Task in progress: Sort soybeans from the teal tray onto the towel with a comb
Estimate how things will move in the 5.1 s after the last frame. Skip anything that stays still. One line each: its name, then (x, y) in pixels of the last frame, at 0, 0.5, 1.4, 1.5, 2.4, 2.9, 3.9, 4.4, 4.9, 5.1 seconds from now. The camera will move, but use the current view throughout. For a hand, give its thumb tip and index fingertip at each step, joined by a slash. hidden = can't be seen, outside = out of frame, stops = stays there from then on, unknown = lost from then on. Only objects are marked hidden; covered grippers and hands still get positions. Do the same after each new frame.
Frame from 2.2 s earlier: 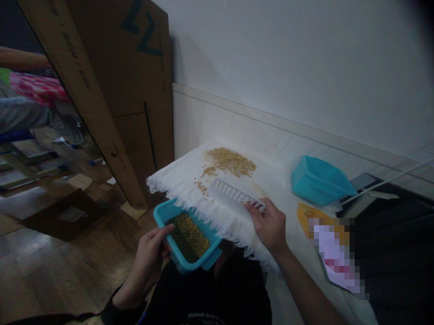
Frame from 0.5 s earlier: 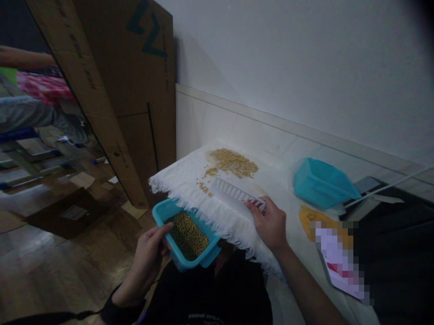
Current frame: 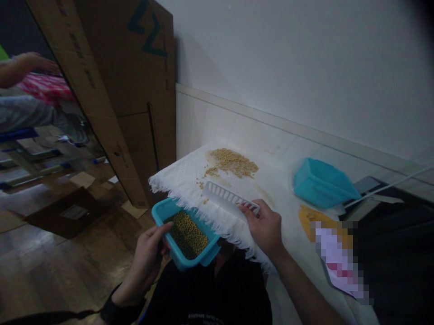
teal tray with soybeans: (186, 234) (185, 233) (185, 232) (184, 232) (180, 230) (180, 230) (179, 229) stops
white plastic comb: (230, 201) (218, 204) (233, 192) (231, 193) (227, 195) (223, 198) (233, 189) (232, 192) (226, 192) (221, 190)
small cluster of loose soybeans: (203, 192) (202, 203) (202, 186) (202, 187) (198, 190) (197, 194) (201, 185) (200, 184) (198, 186) (197, 190)
left hand: (173, 222)/(168, 241) (173, 222)/(167, 241) (171, 222)/(166, 239) (170, 222)/(166, 239) (168, 220)/(162, 237) (168, 220)/(162, 237) (167, 219)/(161, 237) stops
right hand: (241, 206)/(244, 209) (229, 208)/(232, 212) (243, 198)/(248, 202) (242, 198)/(247, 203) (237, 201)/(242, 206) (234, 203)/(238, 207) (242, 195)/(247, 200) (243, 198)/(248, 204) (235, 196)/(240, 202) (230, 195)/(235, 202)

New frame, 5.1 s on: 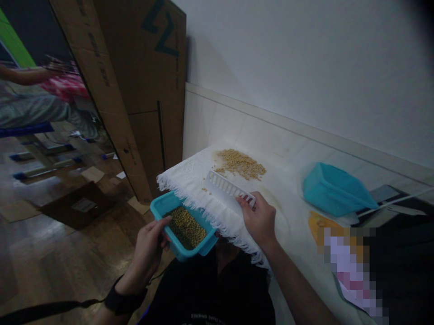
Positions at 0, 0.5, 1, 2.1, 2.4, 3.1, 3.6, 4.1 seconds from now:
white plastic comb: (229, 191) (219, 200) (234, 190) (226, 186) (224, 188) (216, 197) (226, 183) (218, 179)
small cluster of loose soybeans: (205, 190) (198, 198) (207, 184) (204, 186) (202, 188) (196, 196) (206, 182) (202, 184)
right hand: (239, 197)/(244, 204) (230, 204)/(234, 210) (244, 196)/(249, 203) (235, 191)/(238, 198) (233, 193)/(238, 200) (226, 202)/(231, 209) (235, 188)/(238, 194) (227, 184)/(229, 190)

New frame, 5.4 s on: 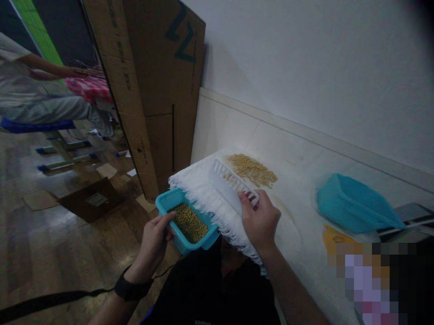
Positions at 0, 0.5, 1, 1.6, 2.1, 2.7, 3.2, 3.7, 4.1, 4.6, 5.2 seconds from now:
white plastic comb: (233, 185) (239, 177) (235, 177) (232, 177) (228, 176) (225, 179) (218, 189) (212, 196) (219, 194) (235, 194) (270, 212)
right hand: (241, 193)/(244, 199) (245, 184)/(247, 190) (242, 182)/(244, 188) (238, 182)/(240, 186) (234, 180)/(235, 186) (231, 184)/(232, 191) (228, 193)/(231, 198) (224, 199)/(226, 203) (233, 200)/(236, 204) (246, 197)/(249, 203) (279, 210)/(284, 220)

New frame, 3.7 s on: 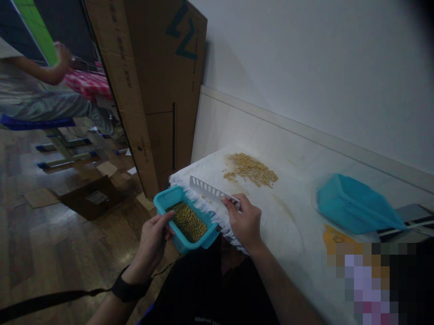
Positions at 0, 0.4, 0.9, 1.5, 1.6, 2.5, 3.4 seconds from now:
white plastic comb: (213, 195) (220, 193) (236, 193) (271, 212) (271, 210) (249, 194) (277, 207)
right hand: (226, 199)/(227, 202) (234, 200)/(237, 204) (247, 197)/(250, 203) (280, 210)/(285, 220) (278, 209)/(282, 217) (255, 200)/(254, 199) (284, 210)/(283, 211)

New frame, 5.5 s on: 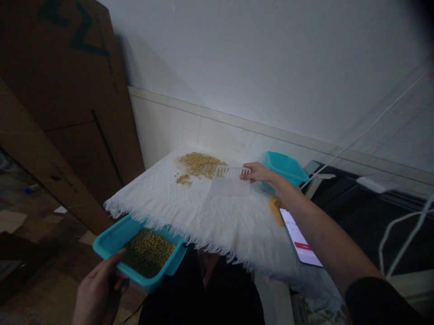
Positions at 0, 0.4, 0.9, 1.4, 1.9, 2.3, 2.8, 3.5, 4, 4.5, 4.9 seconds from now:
teal tray with soybeans: hidden (141, 252) (138, 255) (141, 254) (138, 254) (140, 255) (142, 256) (147, 258) (150, 257) (160, 260) (167, 262)
white plastic comb: (230, 181) (239, 170) (199, 166) (185, 163) (181, 174) (184, 186) (185, 181) (187, 201) (197, 195) (230, 200) (225, 213)
small cluster of loose soybeans: (184, 180) (184, 180) (184, 180) (184, 180) (183, 182) (182, 188) (181, 196) (183, 204) (180, 205) (185, 204) (185, 204)
right hand: (239, 179)/(243, 176) (251, 170)/(256, 170) (210, 168)/(211, 166) (191, 164)/(190, 162) (192, 173)/(192, 174) (199, 184)/(196, 187) (198, 182)/(193, 180) (207, 197)/(197, 196) (209, 200)/(203, 197) (240, 206)/(242, 202) (233, 221)/(231, 218)

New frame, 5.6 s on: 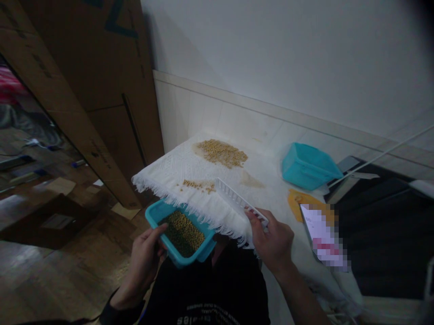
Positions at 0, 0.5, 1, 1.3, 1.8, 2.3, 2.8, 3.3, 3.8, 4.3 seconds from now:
white plastic comb: (239, 204) (233, 206) (229, 206) (222, 204) (209, 216) (236, 195) (236, 199) (238, 204) (233, 208) (234, 200)
small cluster of loose soybeans: (200, 186) (197, 187) (192, 186) (190, 186) (196, 186) (196, 186) (194, 187) stops
right hand: (249, 212)/(247, 211) (243, 214)/(242, 212) (237, 212)/(238, 210) (231, 210)/(231, 209) (224, 219)/(220, 217) (246, 201)/(247, 202) (247, 205)/(249, 207) (248, 210)/(248, 212) (243, 213)/(244, 214) (243, 206)/(245, 207)

